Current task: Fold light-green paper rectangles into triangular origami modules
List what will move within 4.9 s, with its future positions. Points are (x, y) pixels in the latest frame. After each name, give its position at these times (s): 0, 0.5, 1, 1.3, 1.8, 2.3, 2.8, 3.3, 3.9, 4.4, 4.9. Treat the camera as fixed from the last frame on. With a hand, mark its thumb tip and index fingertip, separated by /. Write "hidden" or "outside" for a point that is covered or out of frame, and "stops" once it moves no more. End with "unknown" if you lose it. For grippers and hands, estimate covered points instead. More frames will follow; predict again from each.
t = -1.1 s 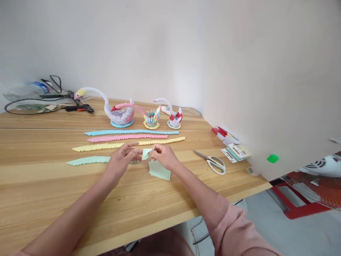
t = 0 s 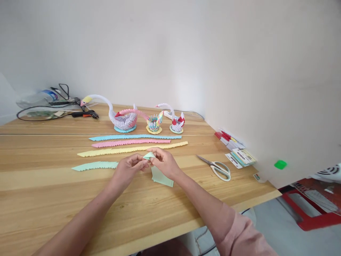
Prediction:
light-green folded paper module: (149, 156) (146, 155) (146, 157) (147, 155) (148, 158) (147, 162) (147, 159) (144, 153) (143, 151) (142, 155) (145, 169)
left hand: (149, 160)/(148, 163) (145, 158)/(144, 163) (144, 160)/(143, 164) (145, 157)/(144, 163) (144, 159)/(143, 165) (144, 156)/(143, 163) (146, 158)/(146, 165) (146, 156)/(142, 158) (145, 155)/(143, 159) (143, 158)/(141, 163) (148, 168)/(147, 173)
right hand: (151, 159)/(147, 151) (147, 160)/(145, 153) (148, 161)/(144, 153) (149, 160)/(146, 152) (149, 155)/(147, 155) (148, 158)/(147, 159) (148, 158)/(150, 158) (162, 155)/(167, 160) (202, 172)/(204, 183) (199, 172)/(200, 182) (247, 198)/(241, 201)

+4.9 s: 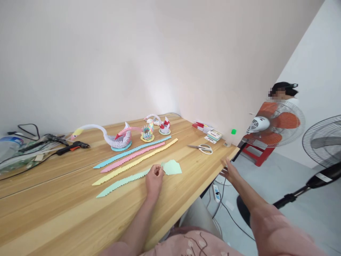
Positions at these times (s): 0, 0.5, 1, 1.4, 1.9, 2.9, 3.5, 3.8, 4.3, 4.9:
light-green folded paper module: (161, 168) (164, 166) (164, 166) (166, 166) (163, 163) (164, 165) (164, 161) (164, 161) (165, 166) (165, 161)
right hand: (226, 159)/(224, 162) (221, 159)/(223, 160) (220, 195)/(222, 206) (195, 165)/(194, 171) (165, 165)/(163, 165) (165, 165)/(164, 166) (166, 161)/(165, 163) (166, 162)/(167, 165) (166, 164)/(168, 169) (167, 162)/(169, 165)

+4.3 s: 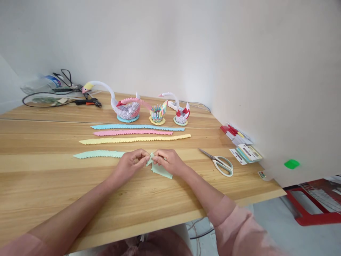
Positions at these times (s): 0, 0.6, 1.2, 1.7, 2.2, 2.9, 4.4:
left hand: (149, 157)/(147, 163) (153, 157)/(152, 160) (152, 154)/(150, 159) (152, 159)/(153, 156) (150, 159)/(150, 163) (151, 157)/(151, 159) (149, 162)/(152, 165)
right hand: (153, 158)/(154, 164) (156, 155)/(158, 161) (154, 158)/(151, 157) (155, 158)/(154, 152) (155, 158)/(155, 157) (158, 157)/(156, 157) (157, 160)/(155, 162)

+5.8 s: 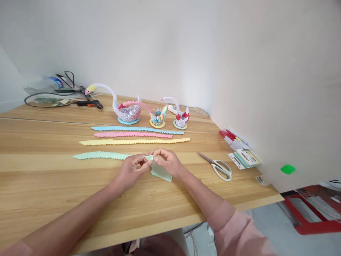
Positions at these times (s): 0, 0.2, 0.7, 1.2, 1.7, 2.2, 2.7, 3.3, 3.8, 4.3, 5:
light-green folded paper module: (149, 158) (151, 158) (153, 158) (151, 160) (152, 159) (151, 160) (152, 162) (152, 164) (155, 155) (150, 159) (147, 164)
light-green chain of origami modules: (106, 154) (106, 154) (106, 154) (106, 154) (106, 154) (106, 154) (106, 154) (106, 154) (106, 154) (98, 158) (89, 164)
left hand: (153, 163)/(149, 171) (151, 159)/(148, 166) (148, 157)/(147, 167) (149, 155)/(149, 160) (149, 156)/(148, 157) (151, 160)/(151, 160) (151, 162)/(149, 170) (151, 162)/(147, 171) (137, 162)/(140, 157) (136, 162)/(139, 161) (137, 167)/(142, 167)
right hand: (154, 159)/(153, 161) (155, 158)/(155, 160) (156, 159)/(156, 160) (156, 160)/(156, 161) (157, 159)/(156, 161) (156, 158)/(155, 161) (157, 161)/(155, 163) (156, 163)/(156, 166) (161, 155)/(161, 158) (156, 160)/(155, 162) (154, 164)/(151, 165)

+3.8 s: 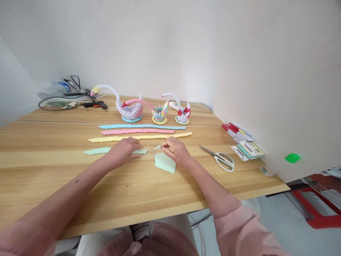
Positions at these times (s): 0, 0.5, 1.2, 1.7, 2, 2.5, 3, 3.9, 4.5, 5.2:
light-green folded paper module: (158, 147) (153, 151) (150, 155) (149, 157) (147, 157) (149, 152) (149, 150) (150, 152) (149, 154) (153, 149)
light-green chain of origami modules: (108, 150) (105, 150) (97, 155) (97, 156) (99, 155) (105, 151) (107, 149) (108, 153) (108, 155) (110, 152)
left hand: (142, 154)/(144, 151) (141, 155)/(143, 154) (142, 158)/(146, 158) (143, 159)/(147, 159) (143, 157)/(147, 158) (145, 153)/(147, 149) (145, 152)/(148, 146) (146, 154)/(151, 151) (147, 156)/(153, 156) (144, 153)/(148, 149)
right hand: (163, 147)/(163, 150) (159, 151)/(158, 153) (157, 155)/(155, 157) (154, 158)/(152, 159) (153, 157)/(151, 159) (155, 147)/(153, 144) (153, 150)/(150, 145) (155, 151)/(152, 152) (154, 155)/(152, 158) (157, 150)/(159, 152)

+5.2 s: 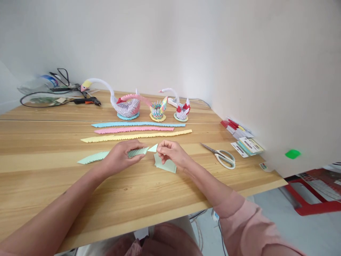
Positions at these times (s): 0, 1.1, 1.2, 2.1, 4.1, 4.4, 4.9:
light-green folded paper module: (153, 149) (151, 152) (151, 151) (149, 156) hidden hidden hidden
light-green chain of origami modules: (106, 154) (107, 156) (106, 155) (95, 161) (108, 153) (111, 150) (122, 152)
left hand: (143, 153)/(147, 149) (145, 155)/(150, 151) (145, 155)/(151, 151) (145, 156)/(147, 158) (142, 155)/(147, 153) (143, 157)/(147, 151) (120, 152)/(125, 148)
right hand: (157, 150)/(160, 152) (153, 155)/(156, 155) (152, 153)/(156, 156) (152, 156)/(151, 157) (164, 209)/(159, 216) (165, 167)/(162, 156) (136, 163)/(132, 152)

